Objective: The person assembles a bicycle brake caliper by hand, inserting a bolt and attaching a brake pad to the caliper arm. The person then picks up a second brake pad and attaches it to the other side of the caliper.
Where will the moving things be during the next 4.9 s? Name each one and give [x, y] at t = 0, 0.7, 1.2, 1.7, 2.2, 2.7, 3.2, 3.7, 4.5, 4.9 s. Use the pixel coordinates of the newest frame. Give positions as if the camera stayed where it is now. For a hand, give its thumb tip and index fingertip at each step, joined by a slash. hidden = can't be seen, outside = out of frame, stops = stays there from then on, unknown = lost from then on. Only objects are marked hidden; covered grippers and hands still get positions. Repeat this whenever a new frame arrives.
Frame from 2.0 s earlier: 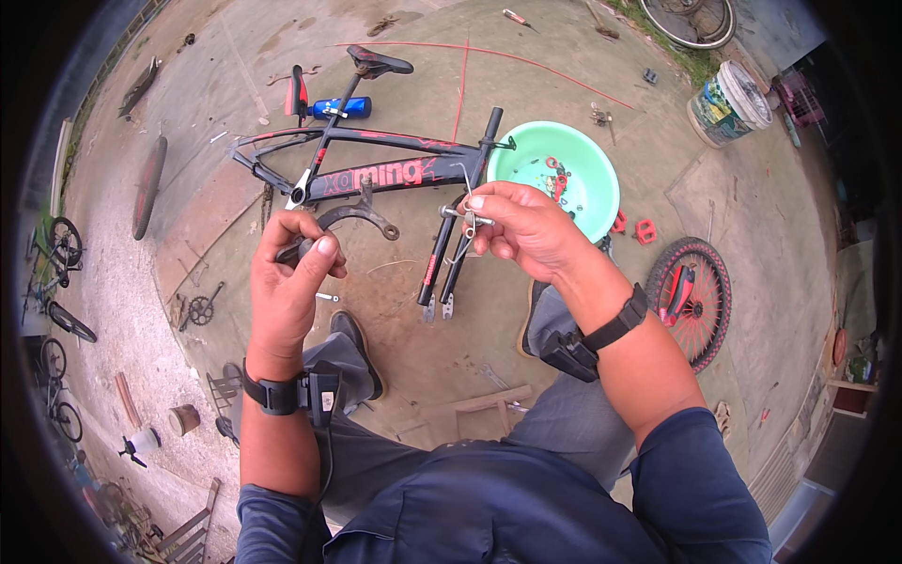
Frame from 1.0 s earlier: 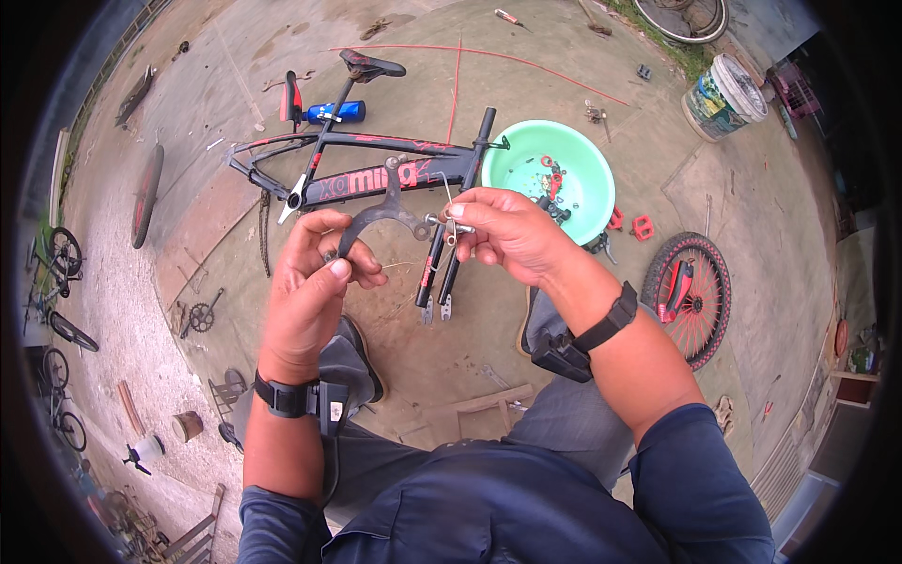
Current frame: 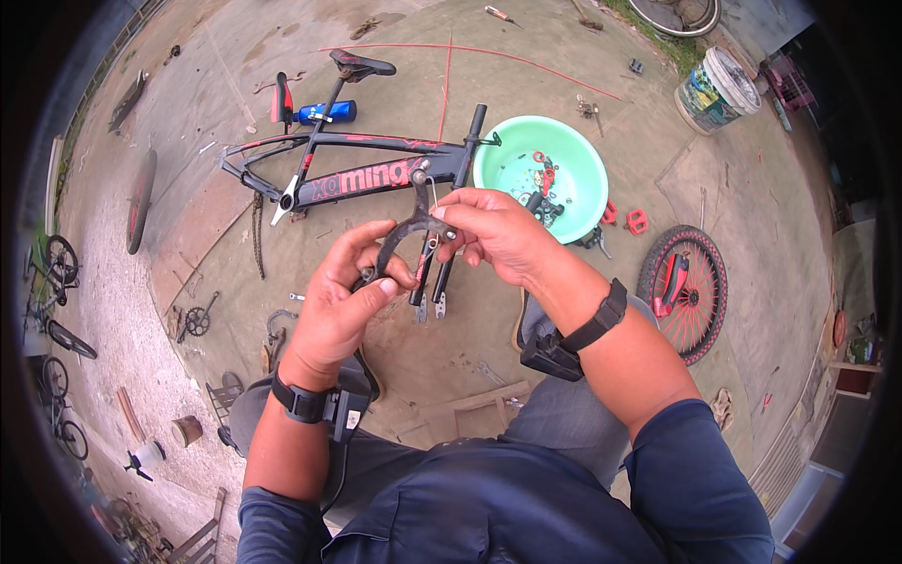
Y-shaped brake caliper arm: [410, 224] [403, 222] [402, 223] [401, 235] [406, 239] [409, 222] [418, 187] stops
pivot bolt with wire spring: [437, 237] [435, 240] [434, 241] [419, 254] [421, 265] [430, 252] [434, 233] [435, 227] [430, 220] [432, 204]
left hand: [394, 286]/[391, 224] [377, 273]/[381, 218] [375, 272]/[381, 219] [369, 266]/[381, 226] [370, 262]/[382, 231] [359, 257]/[370, 226] [384, 260]/[384, 232] [410, 270]/[416, 265] [419, 270]/[418, 270] [375, 238]/[363, 214]
right hand: [439, 207]/[431, 216] [438, 213]/[427, 224] [436, 214]/[426, 226] [421, 245]/[423, 259] [422, 254]/[419, 272] [429, 238]/[421, 257] [439, 211]/[424, 230] [443, 204]/[426, 218] [438, 207]/[435, 216] [439, 211]/[435, 218]

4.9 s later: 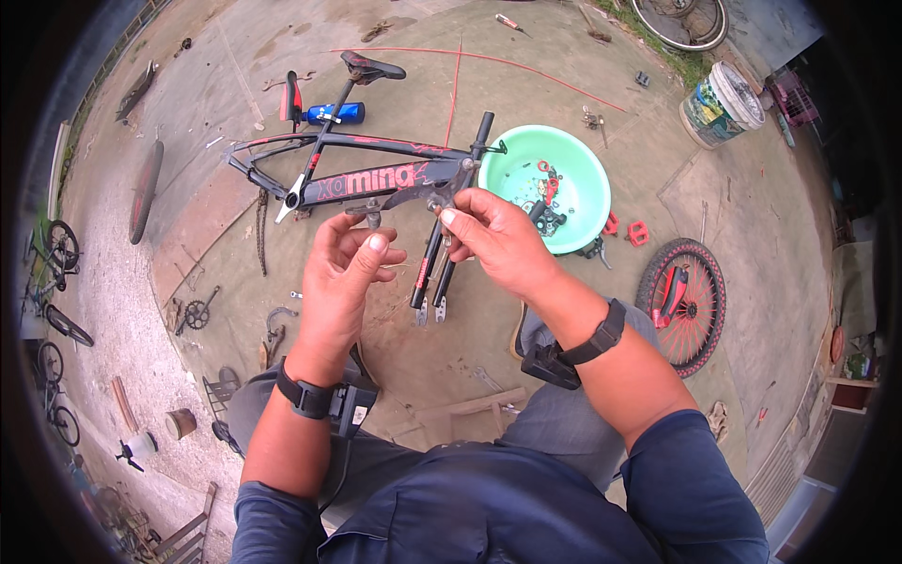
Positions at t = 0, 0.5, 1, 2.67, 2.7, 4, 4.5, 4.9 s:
Y-shaped brake caliper arm: [426, 189] [419, 194] [426, 197] [432, 205] [432, 205] [432, 207] [432, 200] [476, 157]
pivot bolt with wire spring: [438, 207] [439, 219] [451, 221] [457, 243] [457, 242] [459, 246] [453, 248] [483, 209]
left hand: [382, 238]/[371, 214] [372, 238]/[364, 214] [381, 249]/[369, 217] [385, 247]/[375, 214] [385, 247]/[375, 214] [381, 241]/[380, 214] [376, 226]/[375, 197] [344, 212]/[341, 191]
right hand: [445, 214]/[441, 221] [442, 224]/[435, 218] [443, 234]/[440, 223] [446, 253]/[440, 239] [446, 252]/[440, 239] [457, 221]/[446, 238] [456, 227]/[440, 237] [494, 189]/[472, 199]

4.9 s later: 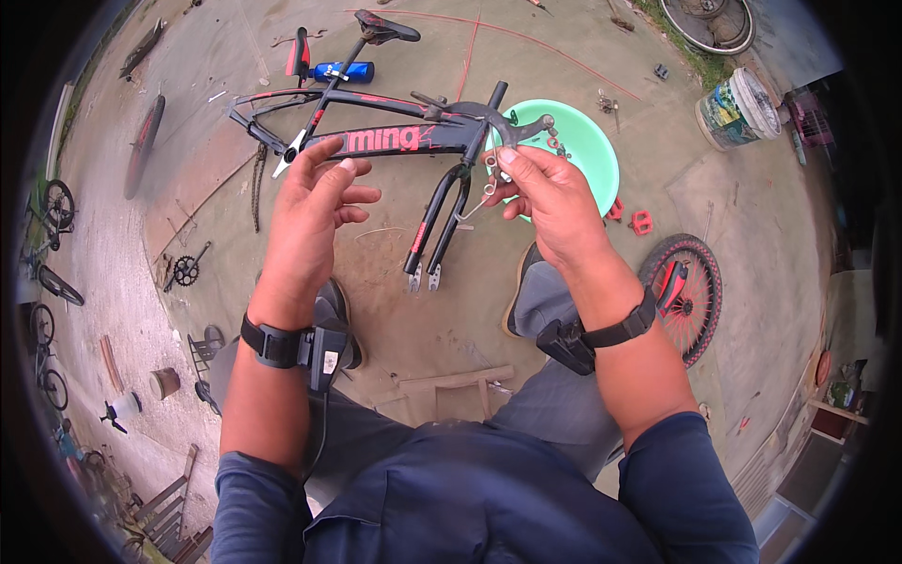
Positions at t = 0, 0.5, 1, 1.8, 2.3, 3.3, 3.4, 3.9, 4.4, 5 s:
Y-shaped brake caliper arm: [492, 117] [500, 109] [451, 134] [528, 99] [496, 115] [388, 124] [391, 122] [445, 97] [508, 88] [497, 104]
C-shaped brake caliper arm: [267, 268] [267, 268] [267, 268] [267, 268] [267, 268] [279, 274] [279, 265] [263, 138] [455, 125] [442, 156]
pivot bolt with wire spring: [493, 172] [502, 168] [454, 188] [537, 162] [505, 167] [393, 158] [396, 157] [444, 148] [482, 145] [490, 154]
left hand: [345, 162]/[343, 142] [343, 173]/[342, 157] [419, 205]/[411, 191] [151, 207]/[159, 197] [242, 298]/[241, 297] [270, 294]/[271, 296] [269, 285]/[270, 286] [225, 191]/[228, 182] [423, 225]/[412, 162] [382, 222]/[391, 153]
right hand: [508, 152]/[483, 160] [515, 147]/[492, 157] [465, 166]/[448, 172] [551, 141]/[529, 144] [514, 144]/[501, 155] [395, 137]/[393, 151] [399, 136]/[396, 149] [455, 129]/[437, 138] [507, 127]/[483, 127] [500, 145]/[480, 145]

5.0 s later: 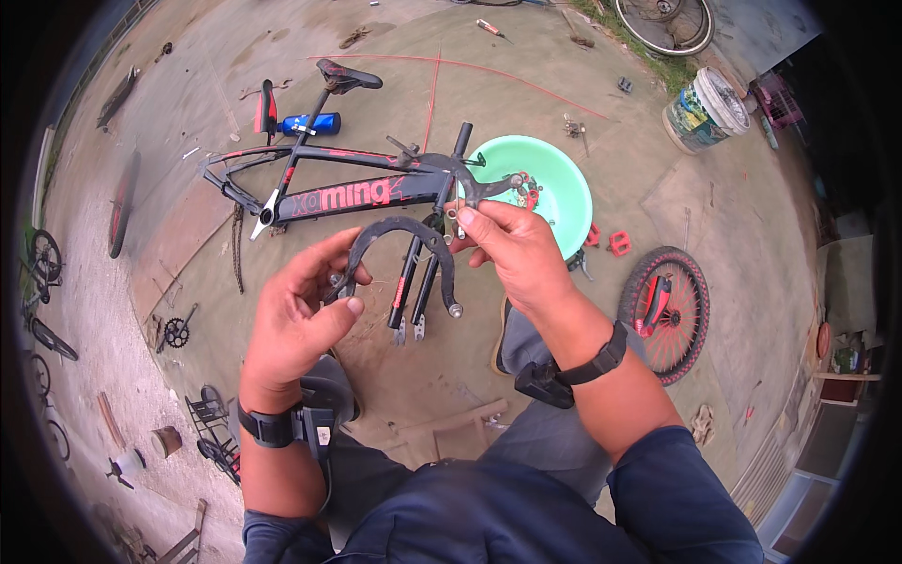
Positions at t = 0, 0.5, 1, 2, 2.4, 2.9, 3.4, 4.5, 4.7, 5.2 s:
Y-shaped brake caliper arm: [457, 168] [437, 179] [449, 174] [459, 167] [457, 167] [456, 167] [461, 165] [406, 226] stops
C-shaped brake caliper arm: [409, 224] [390, 224] [355, 215] [410, 229] [420, 230] [431, 231] [392, 256] [406, 256] stops
pivot bolt with wire spring: [455, 221] [443, 234] [448, 230] [455, 223] [453, 223] [453, 221] [455, 221] [421, 253] stops
left hand: [356, 307]/[358, 234] [342, 310]/[341, 237] [317, 299]/[311, 227] [372, 300]/[376, 280] [386, 303]/[392, 286] [390, 306]/[402, 292] [373, 324]/[371, 292] [358, 264]/[374, 270] stops
right hand: [463, 213]/[445, 211] [450, 224]/[435, 224] [458, 218]/[443, 217] [468, 207]/[447, 210] [467, 208]/[447, 211] [467, 207]/[446, 210] [469, 204]/[451, 210] [425, 263]/[417, 267] stops

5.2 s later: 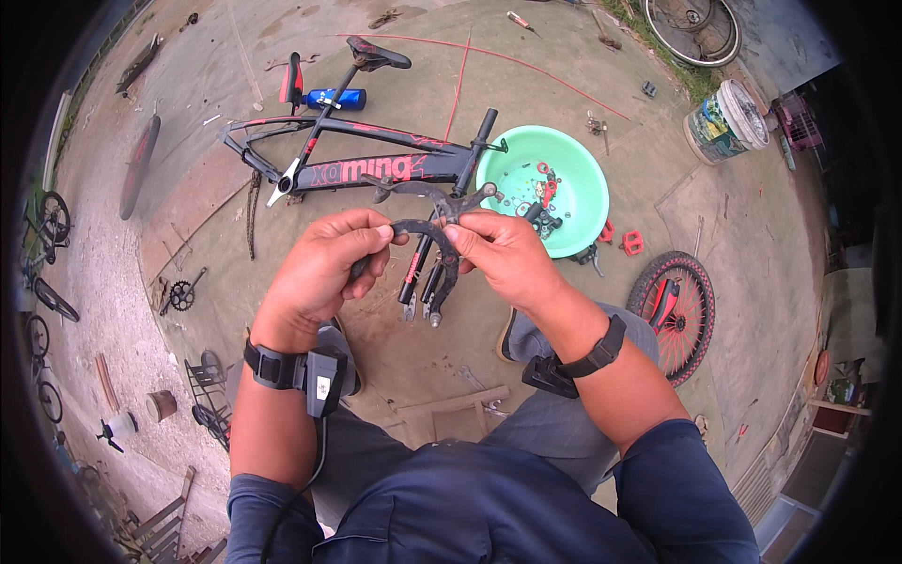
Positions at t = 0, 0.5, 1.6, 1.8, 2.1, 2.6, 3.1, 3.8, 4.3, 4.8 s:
Y-shaped brake caliper arm: [431, 192] [446, 174] [441, 176] [442, 175] [444, 173] [446, 173] [446, 173] [428, 185] [424, 199] [429, 192]
C-shaped brake caliper arm: [428, 228] [399, 223] [418, 229] [416, 229] [407, 225] [405, 220] [401, 217] [419, 228] [420, 226] [418, 212]
pivot bolt with wire spring: [441, 221] [454, 227] [449, 229] [450, 227] [451, 226] [447, 226] [446, 225] [437, 224] [436, 236] [436, 248]
left hand: [384, 227]/[398, 240] [350, 224]/[365, 232] [366, 227]/[385, 237] [364, 228]/[383, 238] [356, 227]/[375, 236] [353, 223]/[373, 233] [349, 222]/[369, 231] [366, 225]/[382, 236] [371, 227]/[386, 236] [352, 208]/[375, 198]
right hand: [447, 231]/[438, 237] [463, 216]/[447, 215] [457, 219]/[439, 216] [459, 216]/[442, 214] [459, 214]/[443, 213] [461, 217]/[442, 213] [460, 220]/[442, 213] [447, 233]/[434, 231] [447, 234]/[439, 247] [443, 235]/[441, 250]

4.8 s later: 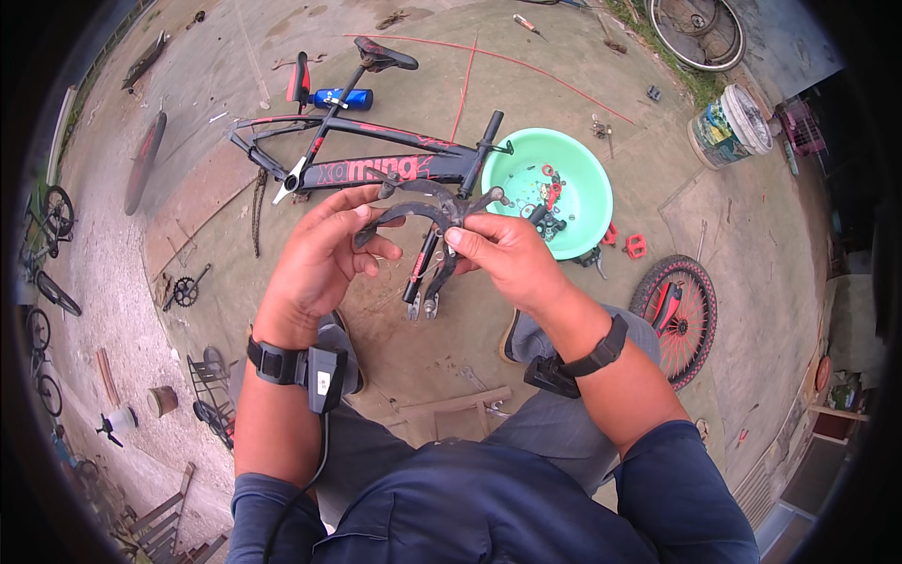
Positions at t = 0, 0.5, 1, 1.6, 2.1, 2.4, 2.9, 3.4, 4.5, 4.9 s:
Y-shaped brake caliper arm: [437, 190] [427, 203] [436, 193] [434, 193] [444, 185] [443, 186] [433, 215] [431, 221] stops
C-shaped brake caliper arm: [426, 210] [424, 226] [429, 217] [429, 220] [373, 200] [346, 184] [409, 214] [407, 220] [400, 232] [401, 234]
pivot bolt with wire spring: [442, 246] [442, 258] [447, 254] [450, 245] [453, 237] [453, 238] [445, 256] [444, 260] [442, 268] [447, 270]
left hand: [361, 205]/[383, 196] [373, 212]/[380, 192] [389, 233]/[392, 228] [387, 231]/[391, 235] [312, 208]/[321, 187] [303, 198]/[314, 185] [368, 219]/[373, 204] [372, 221]/[379, 216] [357, 209]/[377, 220] [358, 207]/[379, 222]
right hand: [450, 233]/[447, 248] [447, 243]/[437, 256] [452, 232]/[440, 245] [458, 223]/[440, 239] [465, 217]/[447, 225] [465, 220]/[447, 230] [451, 238]/[444, 255] [463, 251]/[437, 254] [457, 278]/[438, 269] [457, 283]/[432, 266]

